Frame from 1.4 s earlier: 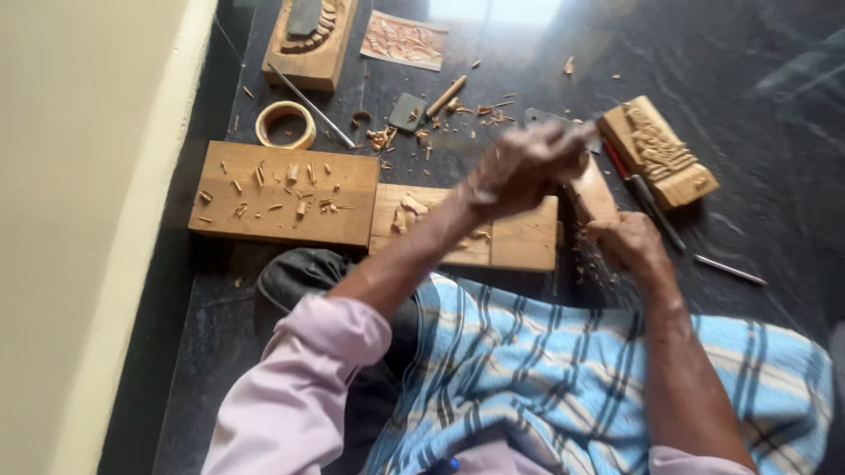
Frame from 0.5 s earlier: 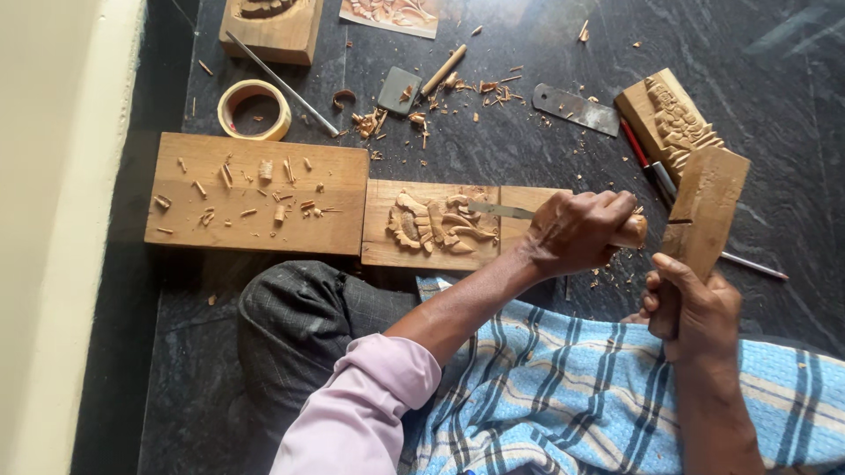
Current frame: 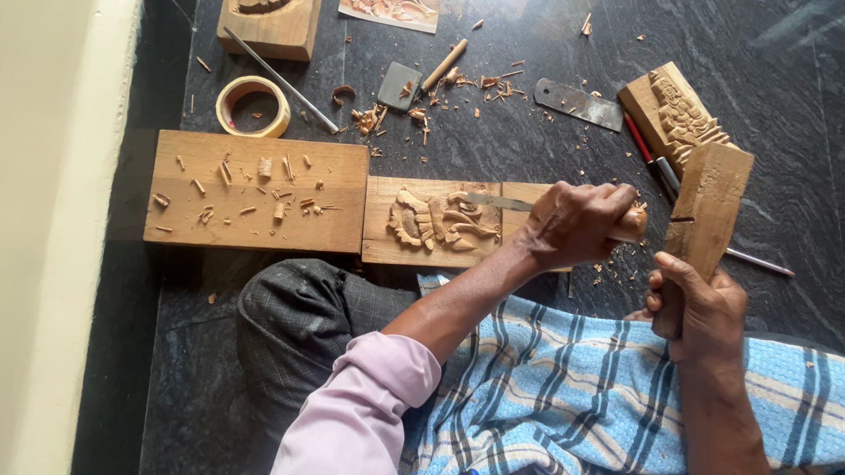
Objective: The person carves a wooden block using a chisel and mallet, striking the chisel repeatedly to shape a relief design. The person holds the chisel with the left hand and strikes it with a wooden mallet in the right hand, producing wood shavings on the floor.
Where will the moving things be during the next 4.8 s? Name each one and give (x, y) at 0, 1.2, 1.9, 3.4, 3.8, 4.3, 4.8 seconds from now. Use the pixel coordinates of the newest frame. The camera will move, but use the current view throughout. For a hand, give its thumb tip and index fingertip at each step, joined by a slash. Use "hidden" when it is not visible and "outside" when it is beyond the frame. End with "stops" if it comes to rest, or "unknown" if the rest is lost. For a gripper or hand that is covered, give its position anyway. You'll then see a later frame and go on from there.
wooden block mallet: (700, 230) (697, 229) (690, 238) (743, 233) (725, 228) (717, 229) (718, 227)
left hand: (624, 213)/(617, 212) (621, 216)/(620, 206) (620, 211)/(617, 203) (628, 179)/(621, 193) (622, 201)/(615, 194) (618, 197)/(615, 189) (623, 189)/(618, 180)
right hand: (667, 257)/(670, 261) (661, 258)/(667, 259) (638, 284)/(667, 273) (662, 270)/(696, 269) (650, 270)/(680, 264) stops

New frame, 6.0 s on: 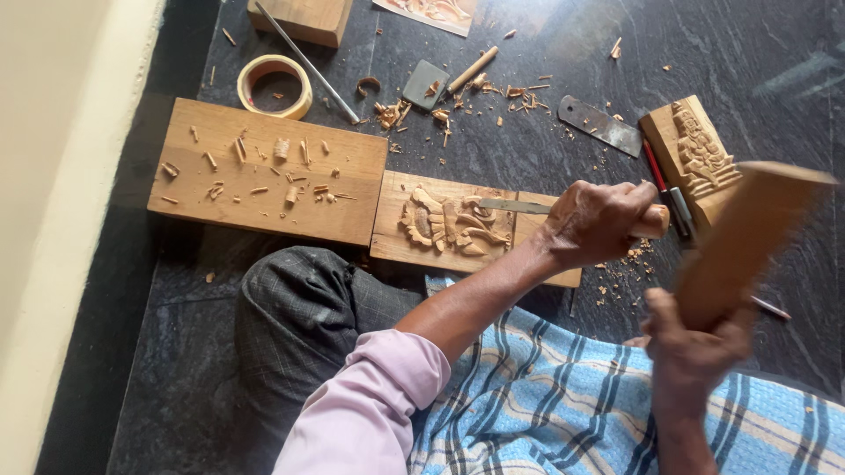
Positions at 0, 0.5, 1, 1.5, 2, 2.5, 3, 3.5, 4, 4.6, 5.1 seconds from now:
wooden block mallet: (739, 251) (765, 257) (761, 258) (728, 245) (706, 245) (699, 241) (699, 233) (714, 222) (746, 204) (787, 223) (792, 226)
flat chisel with wooden handle: (573, 211) (580, 210) (579, 210) (576, 209) (576, 208) (573, 205) (572, 204) (572, 201) (563, 192) (583, 205) (577, 207)
left hand: (640, 208)/(633, 215) (652, 210)/(647, 207) (650, 210)/(644, 205) (650, 203)/(641, 202) (645, 212)/(643, 200) (637, 207)/(641, 194) (638, 207)/(640, 190) (646, 197)/(641, 185) (644, 168)/(633, 167) (654, 196)/(651, 196) (657, 190)/(636, 203)
right hand: (656, 294)/(711, 268) (677, 297)/(733, 288) (671, 296)/(728, 285) (658, 293)/(725, 260) (647, 290)/(703, 263) (646, 288)/(701, 254) (646, 277)/(702, 238) (660, 268)/(721, 226) (674, 254)/(709, 242) (704, 259)/(728, 253) (709, 263)/(745, 260)

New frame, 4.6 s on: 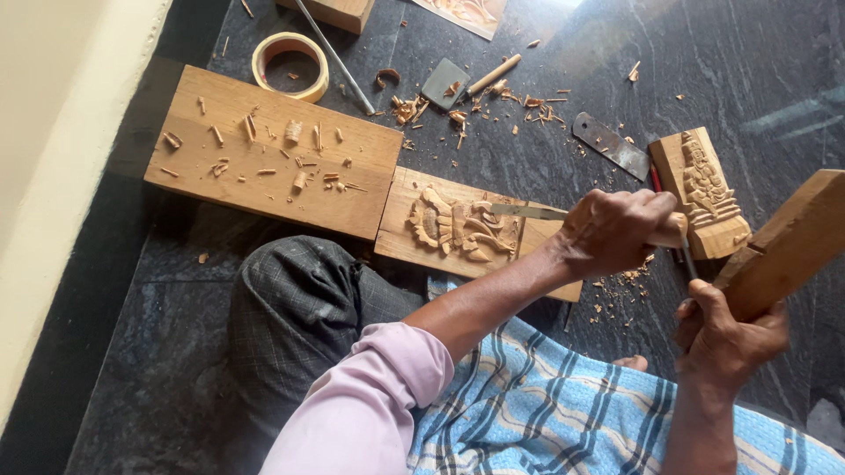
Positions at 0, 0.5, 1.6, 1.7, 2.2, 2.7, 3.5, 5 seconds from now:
wooden block mallet: (782, 255) (787, 258) (753, 243) (733, 248) (709, 262) (700, 287) (728, 313) (727, 275)
left hand: (659, 218)/(657, 217) (665, 212)/(643, 222) (670, 213)/(652, 203) (669, 217)/(651, 207) (650, 229)/(650, 217) (649, 250)/(645, 241) (648, 246)/(635, 248) (653, 227)/(644, 218)
right hand: (699, 282)/(722, 278) (705, 286)/(739, 286) (673, 278)/(713, 262) (678, 283)/(716, 262) (668, 297)/(717, 276) (639, 320)/(671, 313) (630, 336)/(673, 325) (649, 314)/(691, 297)

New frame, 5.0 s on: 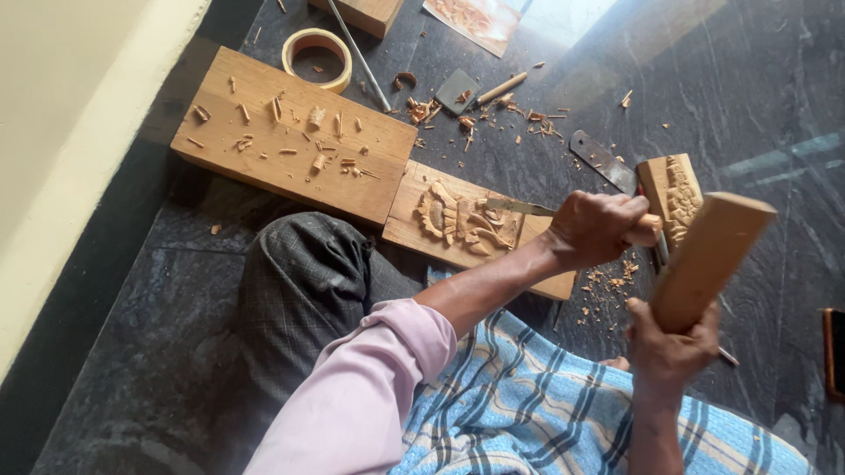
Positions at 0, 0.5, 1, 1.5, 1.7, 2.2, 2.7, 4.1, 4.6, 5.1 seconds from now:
wooden block mallet: (701, 267) (686, 238) (720, 237) (716, 246) (718, 247) (719, 246) (727, 246) (733, 281) (735, 272) (702, 269)
flat chisel with wooden handle: (573, 216) (572, 212) (617, 232) (583, 222) (584, 221) (583, 217) (584, 214) (510, 159) stops
thin all-metal carving chisel: (556, 314) (556, 314) (556, 314) (556, 314) (556, 314) (556, 314) (556, 314) (556, 314) (572, 293) (561, 228)
left hand: (638, 224)/(631, 215) (641, 214)/(631, 207) (718, 258)/(704, 255) (643, 226)/(640, 231) (645, 226)/(641, 225) (647, 222)/(635, 219) (649, 213)/(642, 207) (608, 301)/(589, 275) (606, 302)/(605, 287) (587, 236)/(616, 216)
right hand: (632, 300)/(670, 286) (642, 276)/(679, 260) (658, 273)/(674, 266) (652, 274)/(681, 261) (653, 276)/(681, 264) (653, 278)/(681, 267) (659, 290)/(702, 273) (675, 302)/(701, 299) (678, 293)/(705, 287) (649, 293)/(669, 288)

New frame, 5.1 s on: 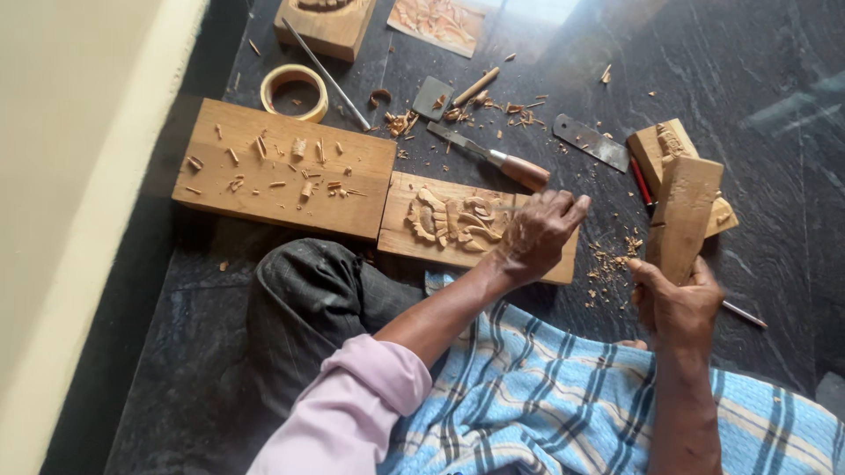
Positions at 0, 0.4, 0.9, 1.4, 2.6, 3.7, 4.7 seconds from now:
wooden block mallet: (681, 227) (647, 223) (632, 216) (624, 216) (628, 220) (577, 235) (602, 226)
left hand: (563, 214)/(586, 191) (554, 207)/(575, 182) (564, 199)/(565, 178) (560, 197)/(559, 204) (558, 206)/(553, 203) stops
right hand: (633, 259)/(655, 251) (608, 257)/(629, 247) (596, 252)/(617, 242) (591, 253)/(613, 244) (583, 263)/(631, 235) (536, 274)/(584, 240) (557, 257)/(584, 247)

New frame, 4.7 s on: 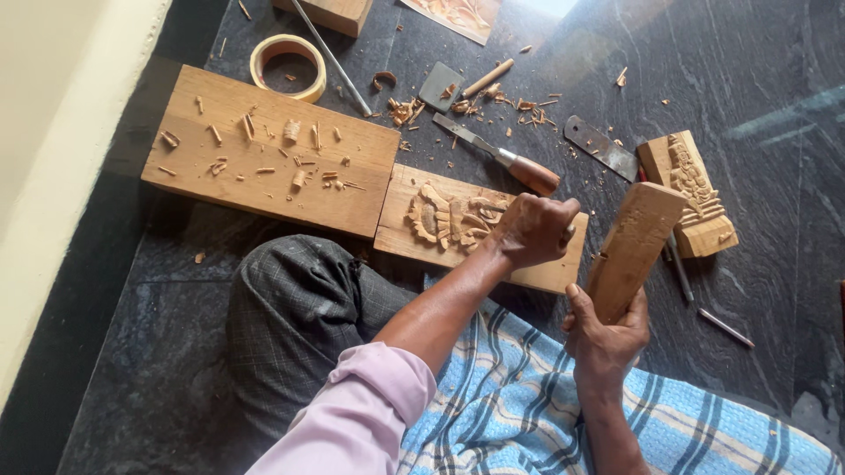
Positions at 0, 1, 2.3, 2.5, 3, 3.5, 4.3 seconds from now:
wooden block mallet: (627, 257) (603, 250) (623, 258) (620, 255) (596, 257) (598, 257) (619, 259)
right hand: (573, 286)/(601, 277) (559, 289)/(618, 256) (571, 292)/(621, 261) (568, 291)/(614, 258) (551, 296)/(603, 260) (552, 296)/(607, 260) (563, 298)/(628, 266)

